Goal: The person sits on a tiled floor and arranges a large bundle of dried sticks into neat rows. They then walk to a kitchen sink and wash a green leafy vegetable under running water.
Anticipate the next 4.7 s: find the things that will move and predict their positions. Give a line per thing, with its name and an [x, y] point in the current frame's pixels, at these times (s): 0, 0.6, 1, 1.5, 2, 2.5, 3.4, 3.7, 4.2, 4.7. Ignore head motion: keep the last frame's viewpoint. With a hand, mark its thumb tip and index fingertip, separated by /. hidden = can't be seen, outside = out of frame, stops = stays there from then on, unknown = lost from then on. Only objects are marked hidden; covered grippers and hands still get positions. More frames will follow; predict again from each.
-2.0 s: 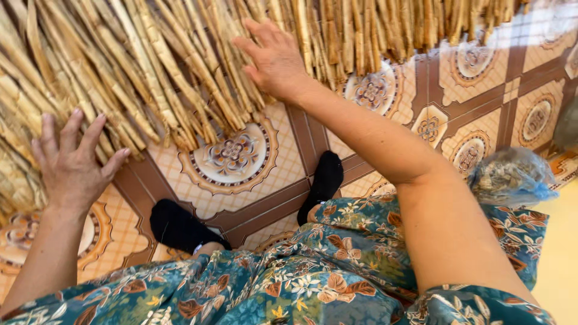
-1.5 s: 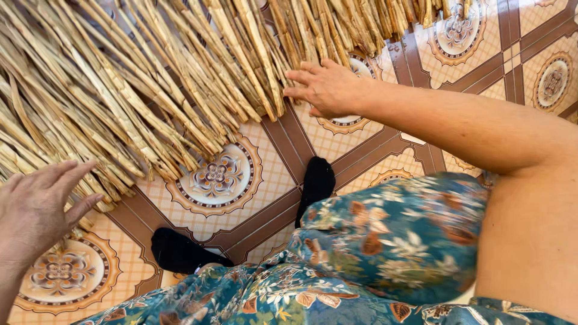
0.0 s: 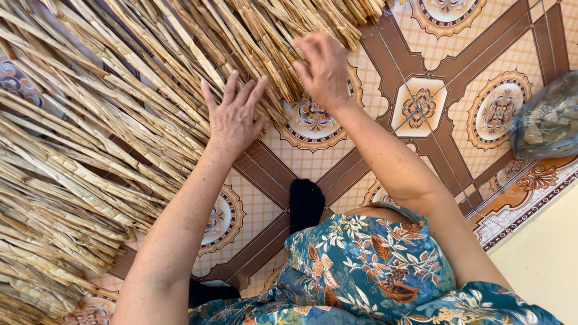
bundle of dried sticks: [135, 108] [129, 100] [105, 93] [123, 67] [126, 47] [142, 41] [135, 49] [112, 64] [122, 90] [98, 123]
left hand: [268, 122]/[263, 79] [250, 107]/[245, 99] [281, 132]/[288, 92] [276, 129]/[273, 79] [270, 130]/[266, 75] [268, 131]/[267, 77] [270, 129]/[268, 76] [271, 130]/[268, 75] [238, 199]/[235, 165] [28, 324]/outside
right hand: [298, 62]/[302, 33] [305, 63]/[307, 55] [315, 64]/[315, 36] [330, 33]/[342, 8] outside [388, 0]/outside outside [323, 15]/outside [283, 79]/[284, 41] [237, 88]/[211, 20]

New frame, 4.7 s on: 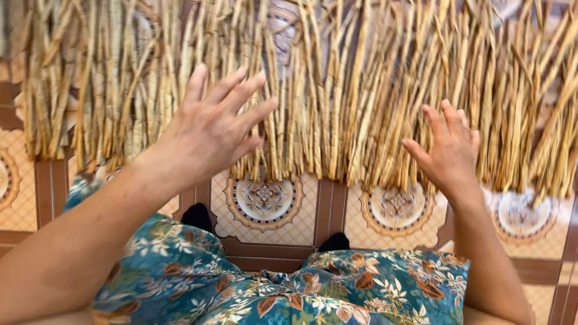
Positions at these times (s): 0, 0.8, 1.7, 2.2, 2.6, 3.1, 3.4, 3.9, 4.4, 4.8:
left hand: [259, 145]/[271, 102] [233, 138]/[217, 93] unknown
right hand: [405, 145]/[427, 112] [278, 141]/[285, 78] unknown

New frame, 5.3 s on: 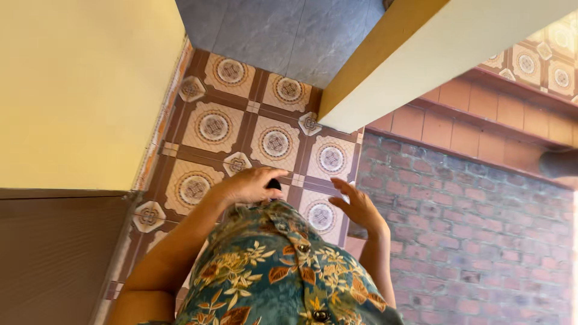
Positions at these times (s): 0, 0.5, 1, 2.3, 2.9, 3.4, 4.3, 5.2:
left hand: [284, 200]/[287, 176] [268, 66]/[264, 56] outside outside outside outside outside outside
right hand: [331, 203]/[333, 182] [325, 54]/[322, 32] outside outside outside outside outside outside

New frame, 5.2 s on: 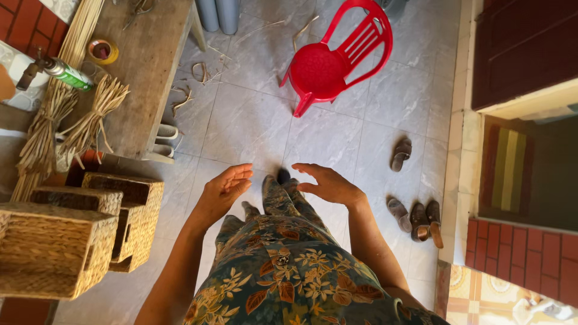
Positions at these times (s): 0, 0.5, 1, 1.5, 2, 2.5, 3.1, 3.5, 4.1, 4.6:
red plastic chair: [332, 63] [332, 63] [332, 63] [332, 63] [332, 63] [332, 63] [334, 66] [327, 50] [300, 58] [297, 61]
left hand: [246, 187]/[247, 170] [214, 101]/[212, 92] [172, 54]/[171, 52] outside outside outside outside outside [158, 28]/[158, 34] [148, 34]/[147, 39]
right hand: [298, 189]/[293, 166] [277, 68]/[268, 54] [218, 15]/[205, 4] outside outside [348, 8]/outside [343, 15]/[348, 5] [336, 4]/[333, 2] [307, 20]/[304, 21] [308, 25]/[309, 27]

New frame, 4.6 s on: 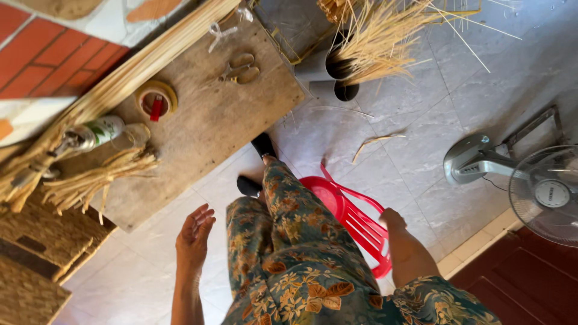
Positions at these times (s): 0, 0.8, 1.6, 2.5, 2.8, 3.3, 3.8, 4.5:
red plastic chair: [343, 212] [329, 182] hidden hidden hidden [226, 250] stops
left hand: [210, 219]/[207, 206] [214, 166]/[211, 157] [248, 190]/[242, 181] [269, 226]/[260, 219] [264, 223]/[255, 217] [257, 225]/[248, 219] [268, 240]/[258, 235] [244, 251]/[236, 247]
right hand: [377, 216]/[378, 212] [351, 193]/[350, 187] [345, 159]/[344, 156] [245, 88]/[240, 79] [216, 119]/[209, 116] [248, 118]/[241, 115] [239, 107]/[233, 104] [223, 194]/[217, 191]

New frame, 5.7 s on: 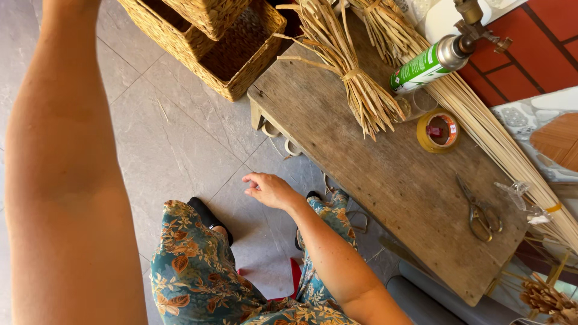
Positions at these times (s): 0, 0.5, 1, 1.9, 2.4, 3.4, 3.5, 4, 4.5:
woven basket with handle slots: hidden hidden [168, 147] [222, 191] [231, 207] [215, 149] stops
right hand: [247, 192]/[245, 180] [249, 191]/[248, 179] [245, 192]/[244, 180] [264, 210]/[262, 205] unknown

